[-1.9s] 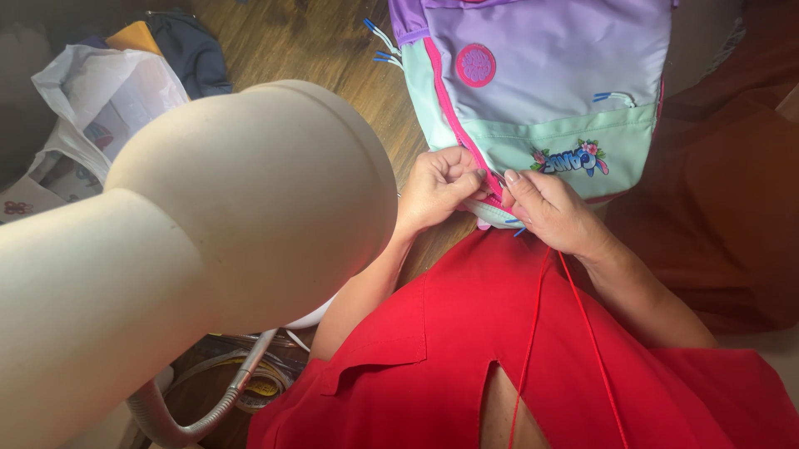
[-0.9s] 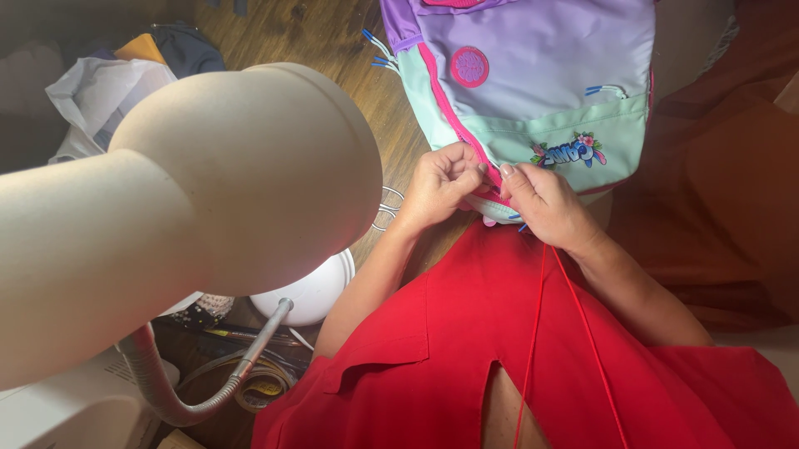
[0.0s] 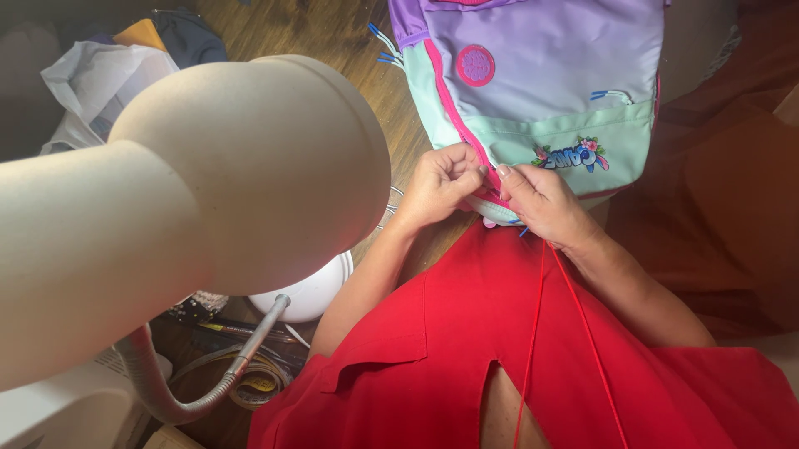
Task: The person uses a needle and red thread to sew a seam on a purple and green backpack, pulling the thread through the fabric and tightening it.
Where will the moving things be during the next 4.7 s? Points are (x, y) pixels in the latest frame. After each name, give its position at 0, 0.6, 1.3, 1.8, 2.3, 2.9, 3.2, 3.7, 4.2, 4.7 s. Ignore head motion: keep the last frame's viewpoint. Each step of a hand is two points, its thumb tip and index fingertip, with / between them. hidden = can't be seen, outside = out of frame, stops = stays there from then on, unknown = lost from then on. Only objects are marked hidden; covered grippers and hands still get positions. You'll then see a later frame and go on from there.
purple and mint green backpack: (544, 69) (543, 65) (540, 67) (532, 81) stops
yellow-handled thread snips: (496, 171) (512, 168) (548, 142) (531, 162) (515, 180) (514, 183) (504, 175) (517, 188) (516, 185) (507, 179)
left hand: (480, 177)/(483, 177) (489, 163)/(486, 177) (494, 171)/(492, 184) (486, 173)/(486, 177) (487, 177)/(492, 176) (481, 177)/(482, 183) stops
right hand: (505, 167)/(503, 198) (506, 169)/(509, 160) (538, 145)/(548, 154) (530, 172)/(519, 207) (524, 166)/(521, 196) (510, 170)/(507, 192) (509, 169)/(504, 191) (513, 170)/(505, 191) (511, 169)/(504, 190) (504, 166)/(502, 191)

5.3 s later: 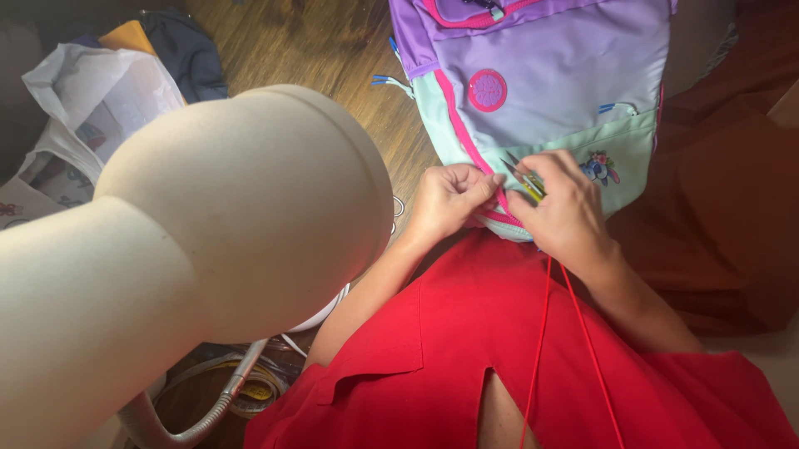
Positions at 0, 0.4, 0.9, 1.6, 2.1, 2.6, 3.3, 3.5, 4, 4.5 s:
purple and mint green backpack: (549, 85) (556, 81) (563, 76) (538, 88) (424, 39) (480, 46) (495, 66) (500, 83) (502, 86) (493, 85)
yellow-handled thread snips: (526, 181) (519, 173) (526, 178) (612, 218) (606, 132) (567, 176) (511, 192) (532, 202) (511, 204) (504, 203)
left hand: (497, 182)/(492, 196) (487, 191)/(480, 199) (483, 177)/(482, 185) (472, 224)/(456, 225) (438, 185)/(432, 195) (464, 178)/(457, 192) (470, 179)/(467, 186) (474, 179)/(466, 192) (464, 178)/(464, 187) (463, 182)/(461, 192)
right hand: (513, 189)/(521, 168) (523, 167)/(521, 166) (523, 180)/(523, 167) (618, 203)/(592, 215) (595, 101)/(584, 131) (564, 182)/(587, 202) (497, 191)/(501, 186) (513, 209)/(508, 190) (505, 184)/(497, 211) (498, 181)/(494, 210)

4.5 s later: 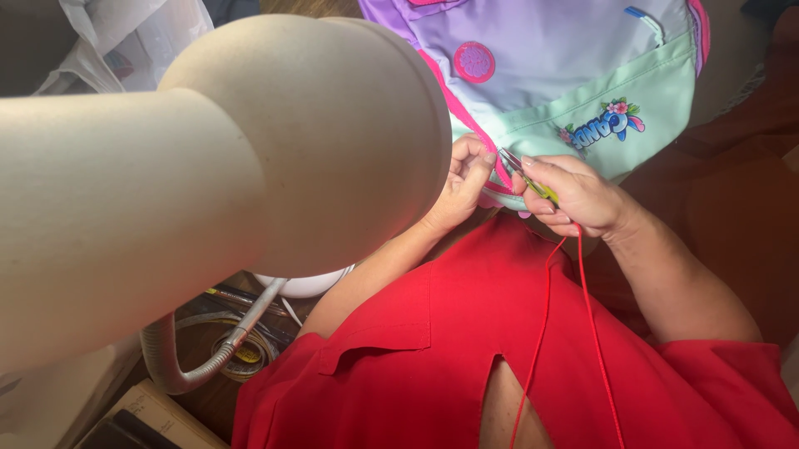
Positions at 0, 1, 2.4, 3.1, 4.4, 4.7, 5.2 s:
purple and mint green backpack: (539, 56) (536, 43) (530, 32) (537, 32) (535, 59) stops
left hand: (492, 153)/(488, 163) (490, 151)/(490, 162) (488, 144)/(486, 163) (476, 148)/(484, 159) stops
right hand: (527, 157)/(517, 187) (509, 154)/(497, 181) (515, 152)/(500, 184) (513, 157)/(502, 190) stops

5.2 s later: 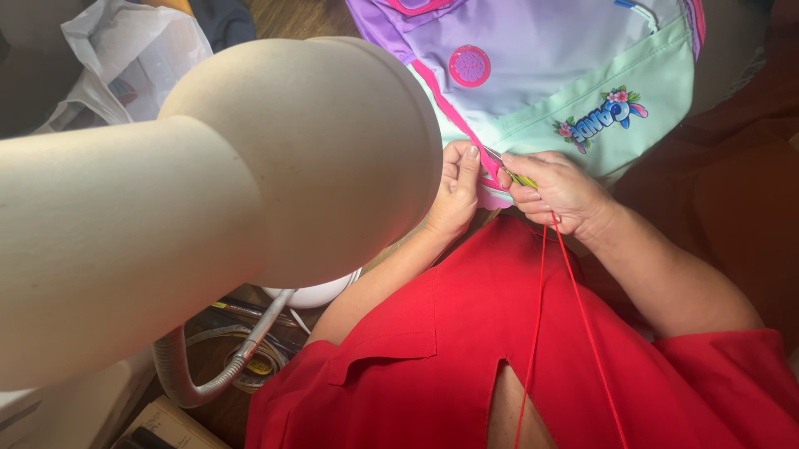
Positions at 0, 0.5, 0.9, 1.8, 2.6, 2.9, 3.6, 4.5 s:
purple and mint green backpack: (527, 55) (525, 32) (526, 30) (526, 34) (534, 58) (534, 56) (533, 60) (528, 52)
right hand: (508, 154)/(505, 182) (500, 153)/(496, 180) (497, 156)/(492, 183) (494, 158)/(488, 183) (499, 148)/(494, 177) (499, 150)/(492, 178) (505, 157)/(499, 185) (502, 150)/(496, 178)

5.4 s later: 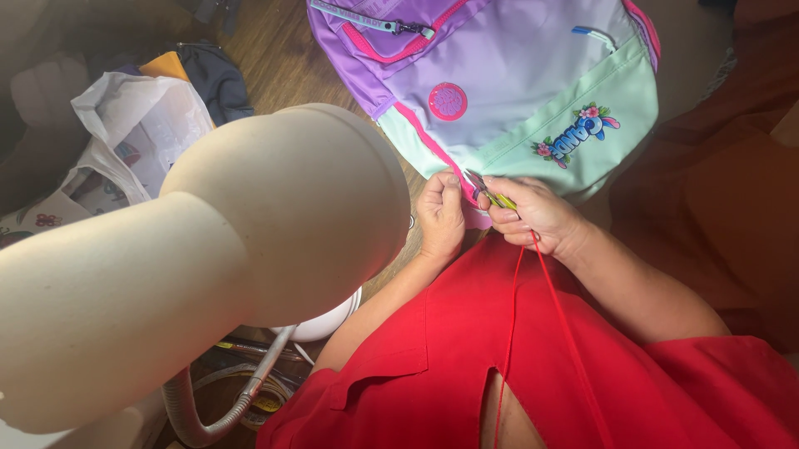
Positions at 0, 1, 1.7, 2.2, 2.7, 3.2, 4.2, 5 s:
purple and mint green backpack: (493, 69) (495, 66) (497, 61) (499, 64) (496, 66) (489, 68) (493, 72) (500, 103)
yellow-handled thread snips: (492, 193) (502, 180) (479, 178) (499, 176) (509, 181) (488, 181) (491, 161) (505, 197)
left hand: (458, 175)/(465, 190) (469, 170)/(472, 190) (461, 168)/(460, 189) (469, 169)/(466, 190) (466, 166)/(461, 173) (458, 172)/(454, 169) (475, 171)/(466, 193) (475, 187)/(476, 187)
right hand: (486, 178)/(484, 205) (494, 189)/(502, 172) (481, 177)/(488, 175) (499, 178)/(515, 185) (495, 190)/(501, 190) (477, 191)/(480, 177) (472, 183)/(484, 169) (502, 178)/(497, 208)

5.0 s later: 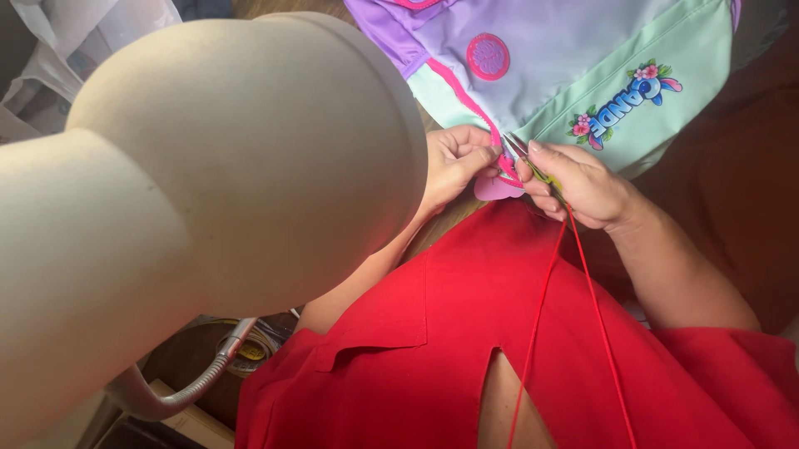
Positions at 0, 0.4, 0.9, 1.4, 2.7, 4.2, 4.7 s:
purple and mint green backpack: (547, 47) (549, 44) (547, 44) (546, 40) (545, 36) (542, 3) (538, 2)
yellow-handled thread snips: (533, 165) (530, 162) (523, 167) (522, 167) (524, 167) (506, 123) (506, 132)
left hand: (499, 149)/(500, 149) (498, 146)/(503, 152) (495, 145)/(499, 152) (499, 146)/(501, 153) (498, 147)/(501, 152) (476, 145)/(474, 167) (481, 138)/(469, 136)
right hand: (534, 142)/(521, 176) (529, 141)/(523, 177) (522, 142)/(509, 176) (515, 143)/(509, 176) (520, 146)/(516, 181) (510, 137)/(511, 128) (499, 141)/(502, 134)

